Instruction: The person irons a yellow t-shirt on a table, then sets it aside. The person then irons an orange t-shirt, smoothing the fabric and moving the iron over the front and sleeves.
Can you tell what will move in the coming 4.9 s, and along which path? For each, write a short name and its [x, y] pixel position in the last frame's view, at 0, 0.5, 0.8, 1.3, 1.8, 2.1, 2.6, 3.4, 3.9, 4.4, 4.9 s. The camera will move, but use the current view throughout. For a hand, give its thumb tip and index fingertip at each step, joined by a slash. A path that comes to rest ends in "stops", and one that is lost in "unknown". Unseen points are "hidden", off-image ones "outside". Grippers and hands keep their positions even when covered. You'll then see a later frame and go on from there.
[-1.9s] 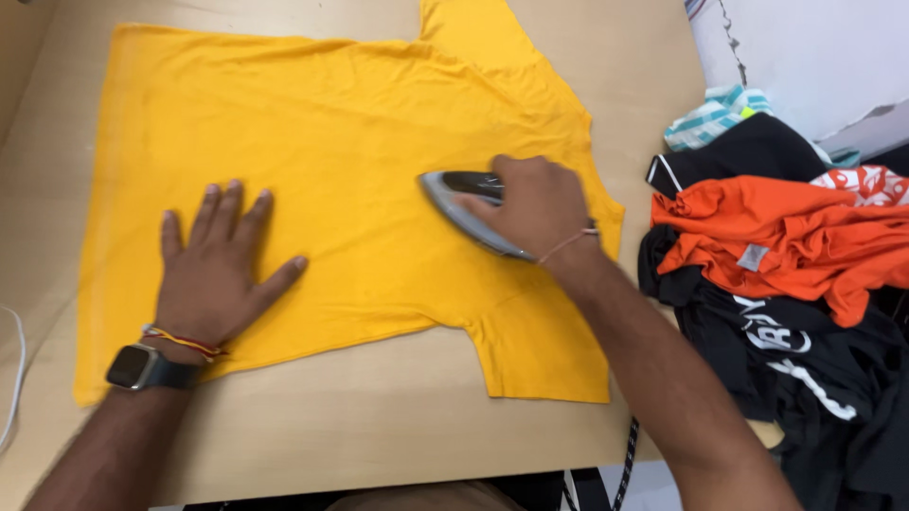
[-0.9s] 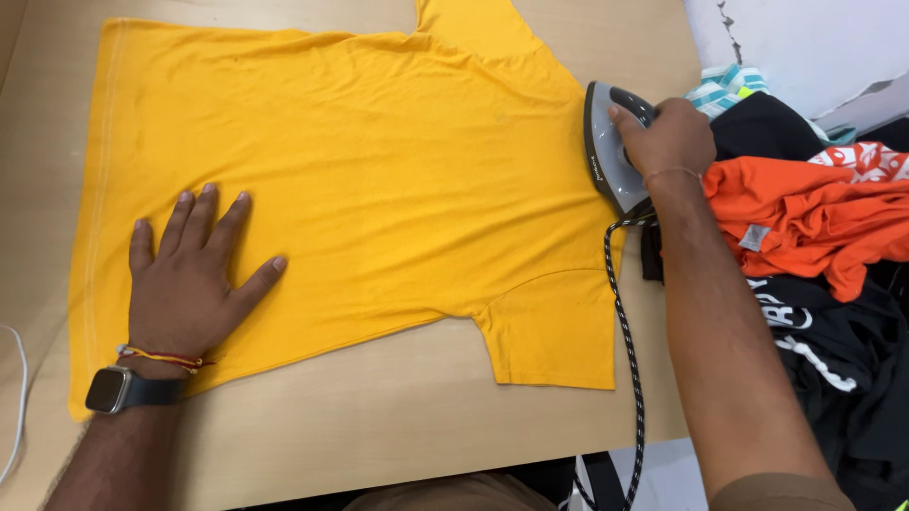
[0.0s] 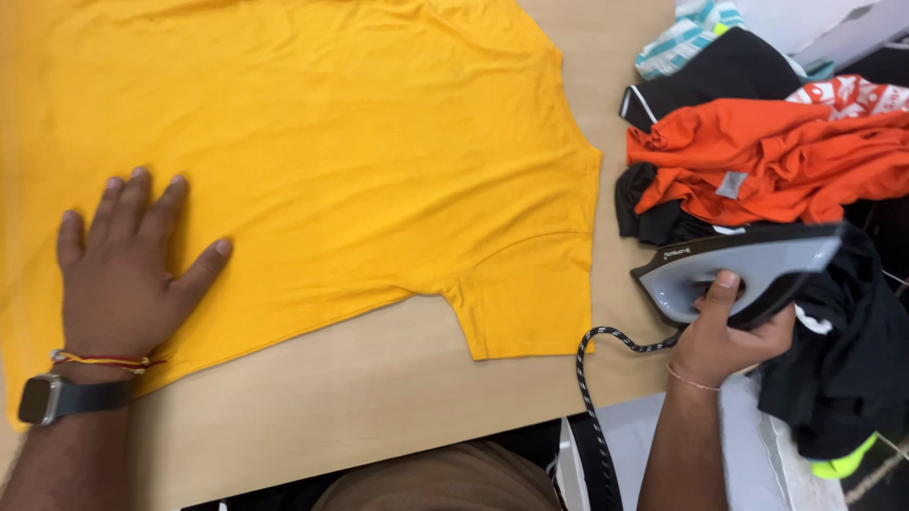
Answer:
yellow t-shirt: [320, 149] [320, 149] [320, 149] [320, 149] [320, 149] [320, 149] [316, 187] [293, 157] outside outside outside
gray and black iron: [731, 277] [710, 276] [717, 256] stops
left hand: [225, 248]/[175, 181] [226, 253]/[177, 188] [225, 256]/[182, 195] [230, 263]/[180, 185] [177, 250]/[153, 191] [144, 112]/[97, 38] [150, 103]/[126, 100] [24, 139]/[33, 120] outside outside outside
right hand: [729, 268]/[742, 278] [694, 279]/[716, 270] [705, 264]/[745, 264] [505, 252]/[518, 186] [509, 207]/[516, 199] [487, 78]/[487, 61] [491, 81]/[493, 69] outside unknown

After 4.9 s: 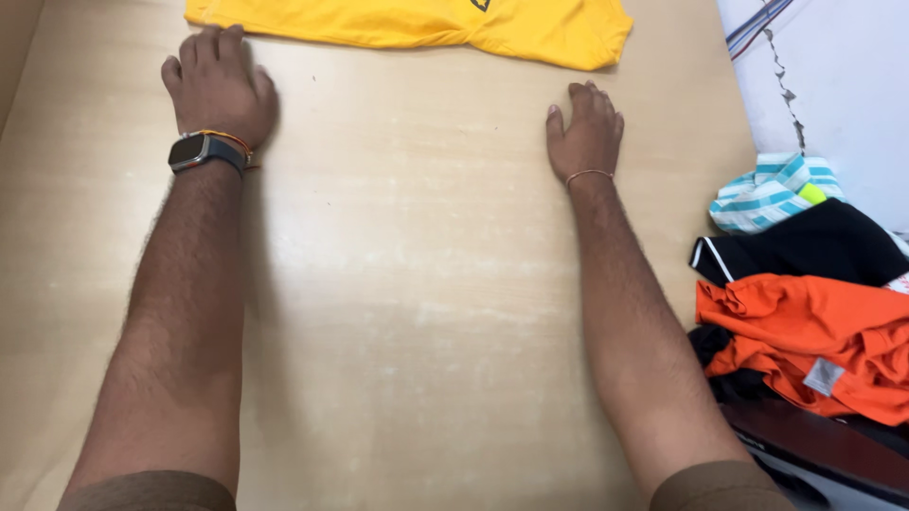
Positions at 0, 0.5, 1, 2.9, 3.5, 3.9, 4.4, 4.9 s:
orange t-shirt with white logo: [812, 341] [812, 341] [812, 341] hidden hidden [406, 266] [401, 266] [397, 284]
left hand: [255, 74]/[230, 30] [341, 198]/[303, 142] [390, 345]/[361, 275] unknown
right hand: [553, 110]/[573, 85] [515, 193]/[541, 158] [494, 320]/[514, 268] [547, 367]/[562, 371] [559, 376]/[569, 379] [544, 369]/[564, 350] [517, 354]/[516, 352] [481, 422]/[493, 413]

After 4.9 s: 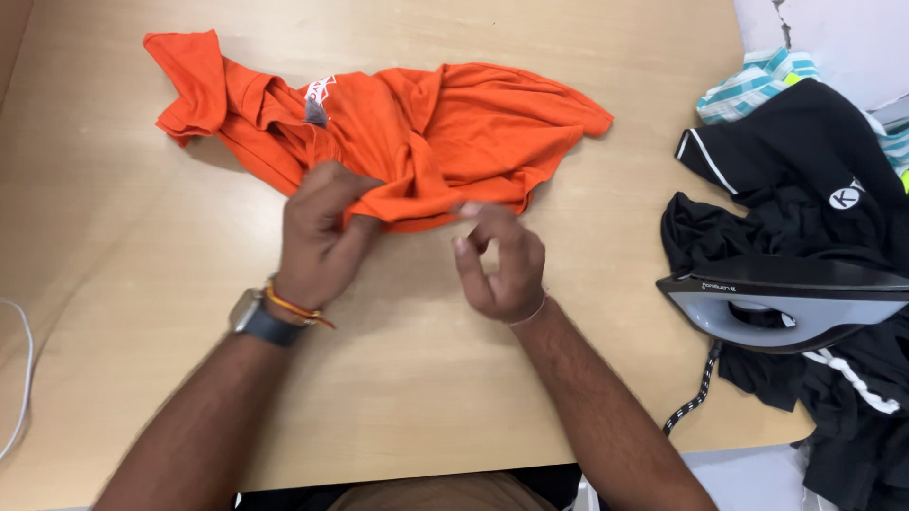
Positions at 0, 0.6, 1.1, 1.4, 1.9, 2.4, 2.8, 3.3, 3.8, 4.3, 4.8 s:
orange t-shirt with white logo: [391, 139] [340, 229] [414, 248] [439, 129] [376, 120] [387, 177] [392, 183] [394, 194] [398, 180] [402, 162] [402, 162]
left hand: [384, 209]/[388, 186] [130, 229]/[193, 212] [108, 124]/[144, 118] [102, 124]/[137, 119] [94, 168]/[131, 159] [105, 293]/[139, 272] [192, 341]/[55, 297] [198, 401]/[87, 319] [295, 223]/[255, 153] [353, 262]/[345, 211] [395, 301]/[388, 216]
right hand: [463, 231]/[473, 208] [561, 190]/[555, 169] [671, 151]/[676, 142] unknown

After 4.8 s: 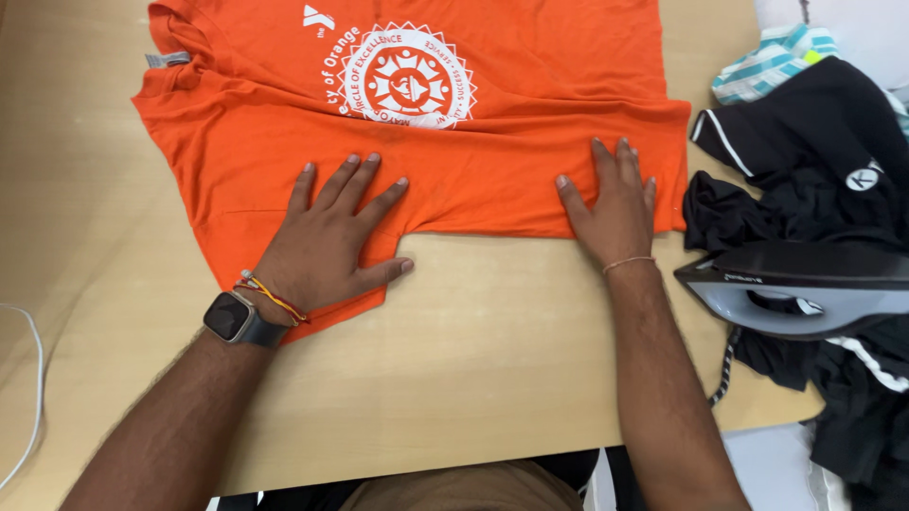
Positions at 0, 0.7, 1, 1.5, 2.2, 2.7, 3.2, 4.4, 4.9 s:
gray and black iron: [795, 290] [776, 295] [741, 239] [274, 129] [273, 142] [231, 139] [223, 124] [238, 273] [265, 316]
left hand: [407, 267]/[399, 181] [216, 147]/[203, 115] [198, 142]/[167, 97] [151, 118]/[135, 83] [124, 109]/[141, 90] [88, 91]/[126, 87] [86, 82]/[127, 82] [149, 132]/[134, 83] [149, 135]/[142, 87]
right hand: [566, 175]/[605, 135] [757, 316]/[819, 316] [723, 262]/[756, 246] [218, 121]/[252, 89] [213, 134]/[247, 98] [173, 130]/[208, 96] [162, 112]/[206, 80] [198, 291]/[229, 242] [219, 356]/[265, 302]

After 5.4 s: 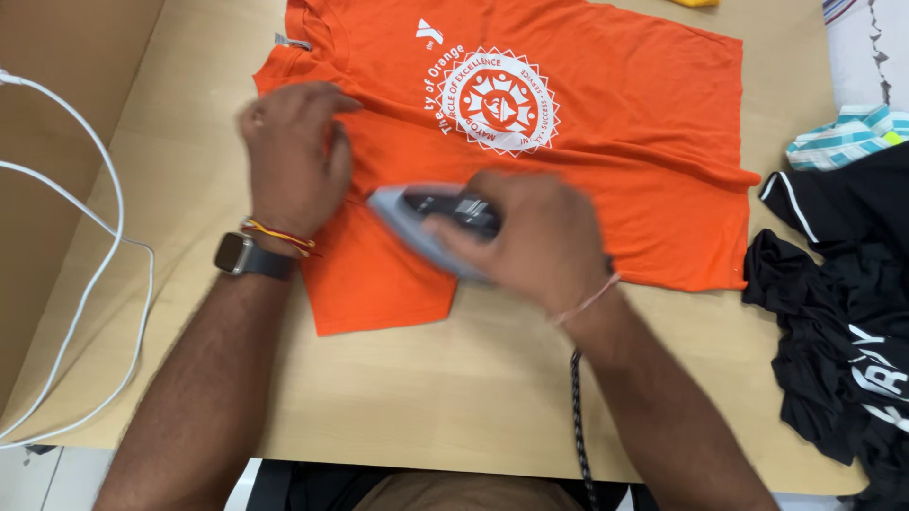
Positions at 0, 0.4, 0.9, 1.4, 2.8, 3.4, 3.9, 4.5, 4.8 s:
gray and black iron: [454, 230] [515, 176] [616, 207] [711, 238] [744, 267] [578, 220] [740, 195] [661, 181] [617, 159]
left hand: [338, 144]/[346, 114] [447, 215]/[420, 137] [446, 222]/[422, 137] [439, 220]/[416, 140] [487, 237]/[472, 173] [486, 245]/[464, 169] [492, 242]/[466, 164] [556, 295]/[574, 253] [591, 325]/[618, 259]
right hand: [427, 232]/[468, 207] [489, 150]/[527, 145] [589, 180]/[626, 176] [691, 201]/[733, 205] [731, 231]/[770, 240] [565, 197]/[596, 190] [730, 155]/[776, 156] [636, 153]/[673, 143] [601, 137]/[633, 126]

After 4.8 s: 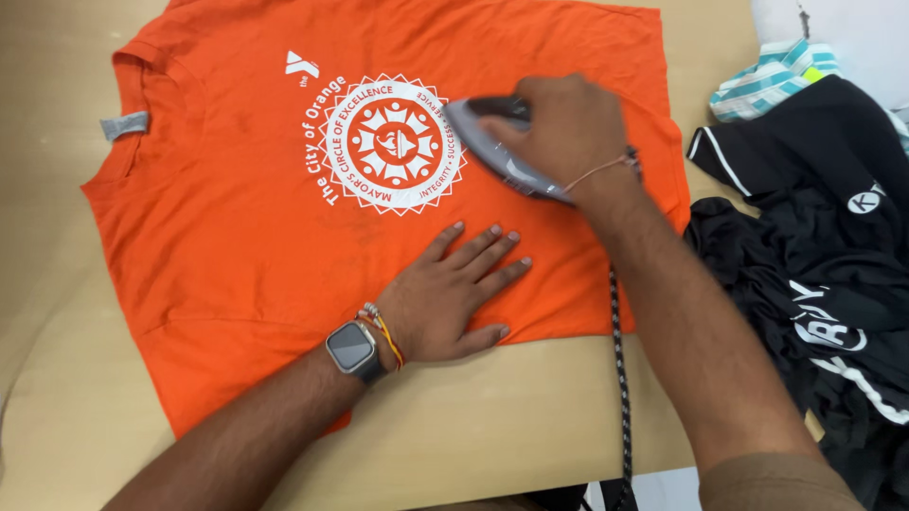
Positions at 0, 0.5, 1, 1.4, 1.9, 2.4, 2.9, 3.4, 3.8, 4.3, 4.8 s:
gray and black iron: [511, 146] [613, 79] [639, 69] [521, 96] [516, 33] [528, 18] [613, 76] [644, 60] [643, 48] [636, 51] [412, 164]
left hand: [503, 331]/[522, 256] [505, 314]/[519, 240] [507, 322]/[522, 246] [506, 324]/[523, 251] [505, 316]/[521, 243] [502, 316]/[518, 244] [502, 317]/[512, 232] [503, 314]/[514, 230] [506, 312]/[515, 229] [502, 319]/[515, 258] [498, 311]/[501, 291]
right hand: [490, 124]/[523, 108] [600, 40]/[637, 28] [628, 18]/[667, 23] [501, 79]/[533, 55] outside outside [595, 39]/[634, 38] [635, 7]/[675, 15] outside/[675, 2] [615, 11]/[651, 13] [395, 170]/[418, 137]

